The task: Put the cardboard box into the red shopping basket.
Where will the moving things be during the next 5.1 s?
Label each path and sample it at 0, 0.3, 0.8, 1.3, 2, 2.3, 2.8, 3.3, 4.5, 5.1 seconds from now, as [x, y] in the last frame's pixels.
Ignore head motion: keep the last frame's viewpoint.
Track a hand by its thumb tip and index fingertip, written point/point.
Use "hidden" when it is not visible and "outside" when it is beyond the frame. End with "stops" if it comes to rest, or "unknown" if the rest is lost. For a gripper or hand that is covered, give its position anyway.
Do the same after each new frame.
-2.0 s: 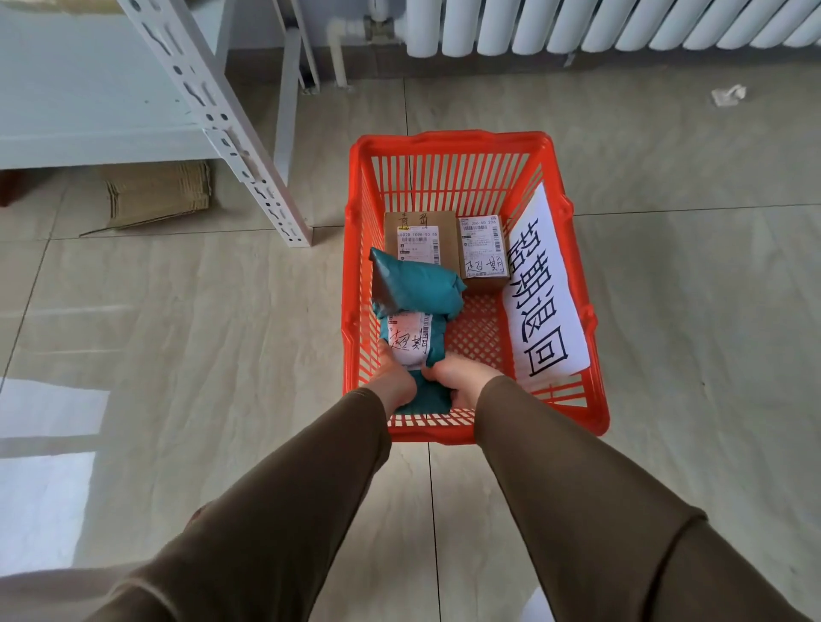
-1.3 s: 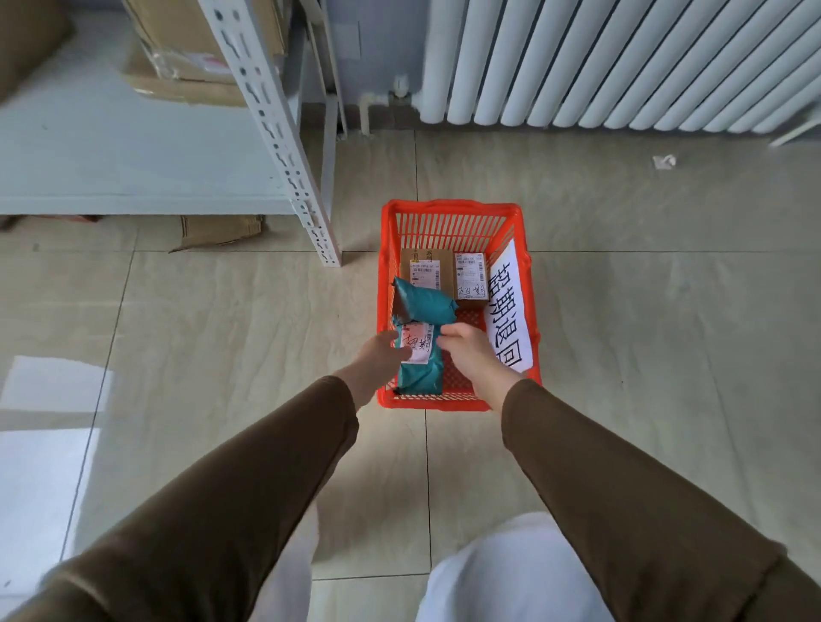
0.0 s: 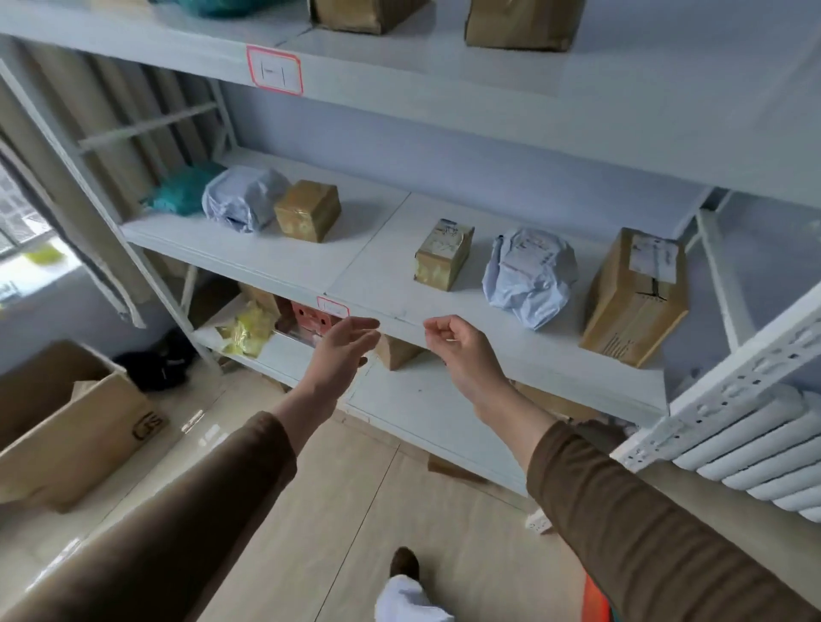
small brown cardboard box: [308, 210] [308, 210] [308, 210] [309, 204] [291, 245] [276, 242] [254, 231] [280, 253] [299, 238] [353, 271]
left hand: [376, 334]/[380, 325] [325, 252]/[327, 247] [282, 202]/[274, 194] [283, 191]/[290, 196] [234, 212]/[254, 197] [202, 236]/[222, 209] [208, 217]/[217, 198] [247, 236]/[254, 229] [244, 224]/[271, 226] [299, 263]/[327, 256]
right hand: [431, 334]/[424, 327] [370, 254]/[368, 249] [305, 200]/[318, 202] [299, 190]/[313, 201] [303, 239]/[294, 251] [283, 268]/[292, 242] [235, 252]/[263, 217] [242, 221]/[289, 225] [264, 241]/[301, 248] [324, 272]/[355, 284]

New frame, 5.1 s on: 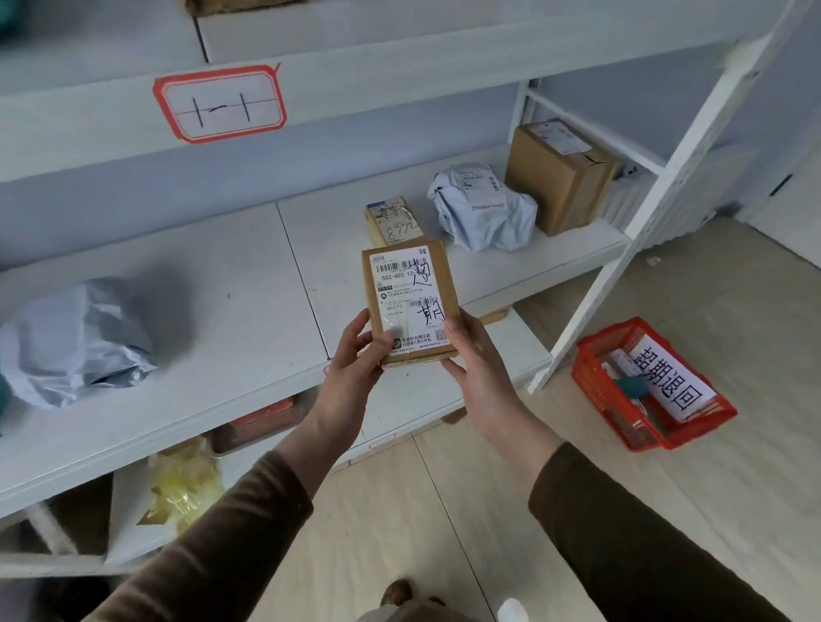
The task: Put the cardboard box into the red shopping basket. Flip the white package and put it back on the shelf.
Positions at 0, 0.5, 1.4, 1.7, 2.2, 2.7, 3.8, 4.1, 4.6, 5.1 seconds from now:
small brown cardboard box: [410, 301] [606, 310] outside outside [768, 349] [692, 391] [668, 406] stops
left hand: [396, 331]/[381, 307] [583, 330]/[571, 310] [820, 331]/[795, 313] [816, 323]/[792, 309] [771, 363]/[750, 358] [694, 401]/[677, 400] [668, 418]/[654, 414] [685, 393]/[671, 392] [761, 321]/[737, 324] [742, 370]/[712, 370]
right hand: [443, 317]/[440, 309] [642, 335]/[631, 321] outside outside [793, 352]/[778, 350] [710, 393]/[701, 389] [677, 401]/[672, 407] [700, 379]/[694, 385] [786, 296]/[767, 299] [778, 325]/[750, 316]

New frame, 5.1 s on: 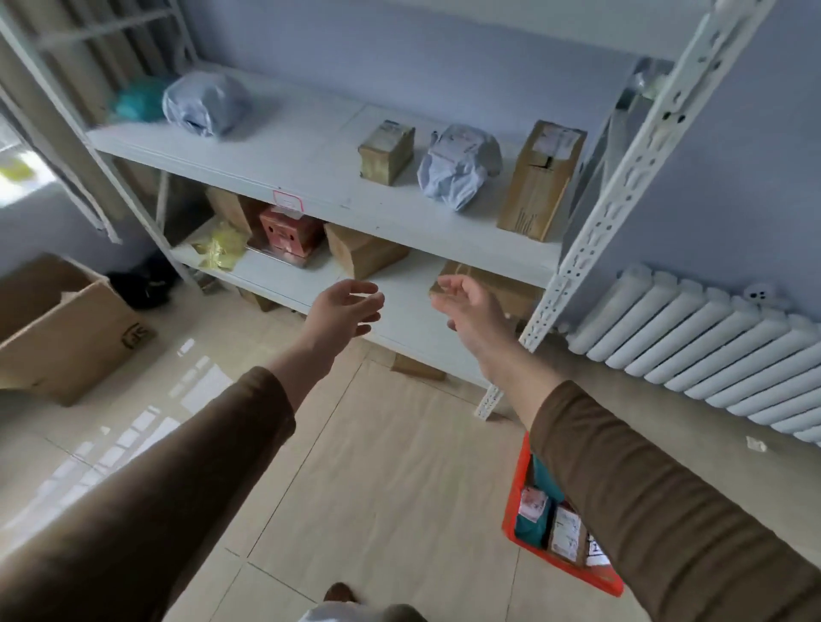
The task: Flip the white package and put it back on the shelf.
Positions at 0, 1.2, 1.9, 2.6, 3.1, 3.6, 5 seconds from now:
white plastic package: [205, 103] [205, 103] [205, 103] [203, 102] [175, 97] [145, 82] [133, 53]
left hand: [381, 297]/[378, 294] [110, 102]/[116, 103] [142, 74]/[149, 79] [172, 79]/[184, 104] [144, 69]/[159, 94] [90, 71]/[124, 70] [70, 38]/[113, 69]
right hand: [435, 292]/[437, 282] [144, 100]/[155, 97] [167, 75]/[192, 81] [192, 84]/[216, 107] [165, 81]/[168, 89] [129, 102]/[152, 90] [111, 41]/[116, 55]

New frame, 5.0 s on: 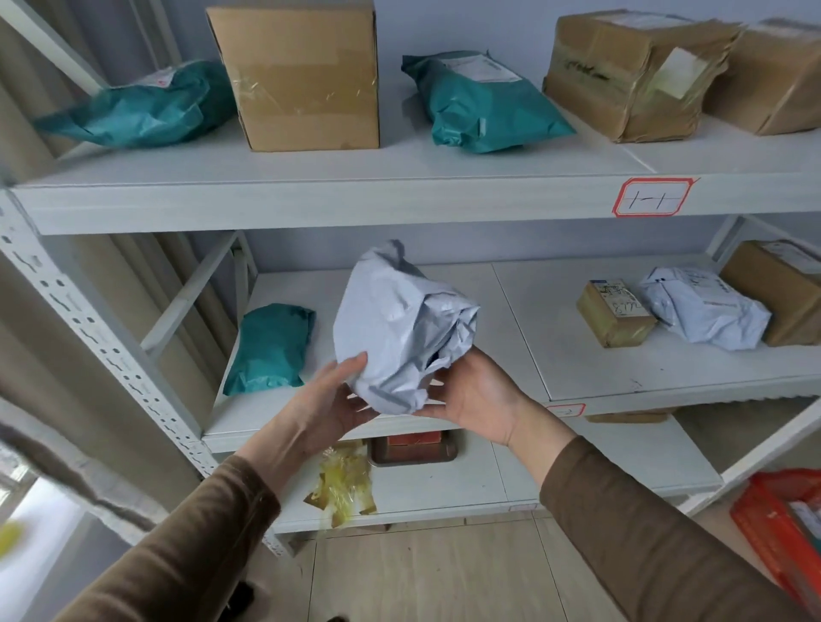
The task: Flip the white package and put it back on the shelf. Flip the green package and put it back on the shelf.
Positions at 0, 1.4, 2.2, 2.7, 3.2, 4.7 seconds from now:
white plastic package: [402, 328] [379, 350] [377, 321] [365, 313] stops
green package with printed label: [271, 348] [271, 348] [271, 348] [271, 348] [272, 351] [428, 413]
left hand: [375, 353]/[368, 358] [371, 357]/[364, 358] [369, 342]/[362, 328] [326, 331]/[309, 311] [258, 355]/[236, 354] [372, 436]/[378, 388]
right hand: [439, 335]/[410, 344] [415, 356]/[425, 350] [400, 338]/[405, 335] [373, 317]/[375, 298] [286, 352]/[296, 356] [461, 377]/[424, 393]

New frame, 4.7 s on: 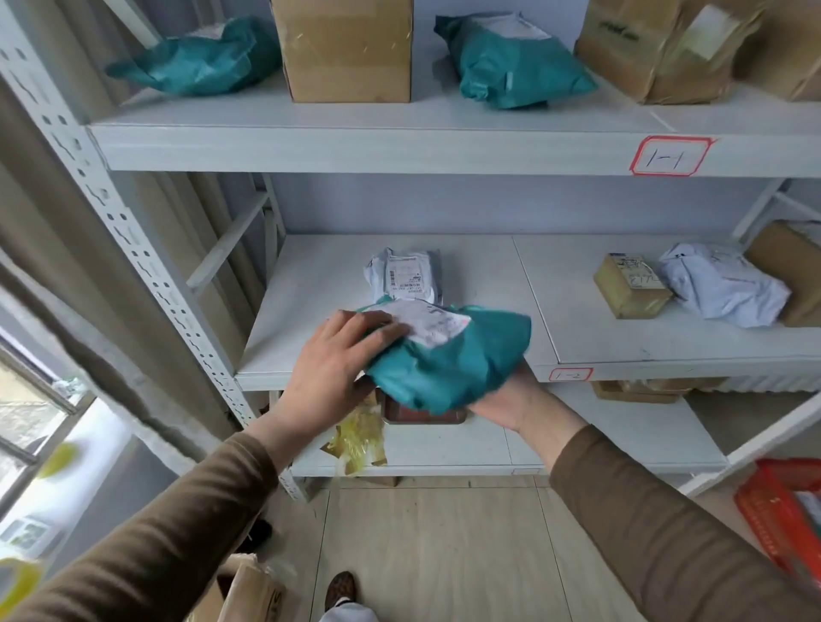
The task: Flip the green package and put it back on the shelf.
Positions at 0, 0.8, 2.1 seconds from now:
green package with printed label: [443, 351] [393, 333] [310, 297]
left hand: [391, 363]/[399, 319] [347, 350]/[327, 332] [283, 324]/[271, 321]
right hand: [475, 319]/[440, 332] [414, 346]/[421, 326] [331, 322]/[327, 315]

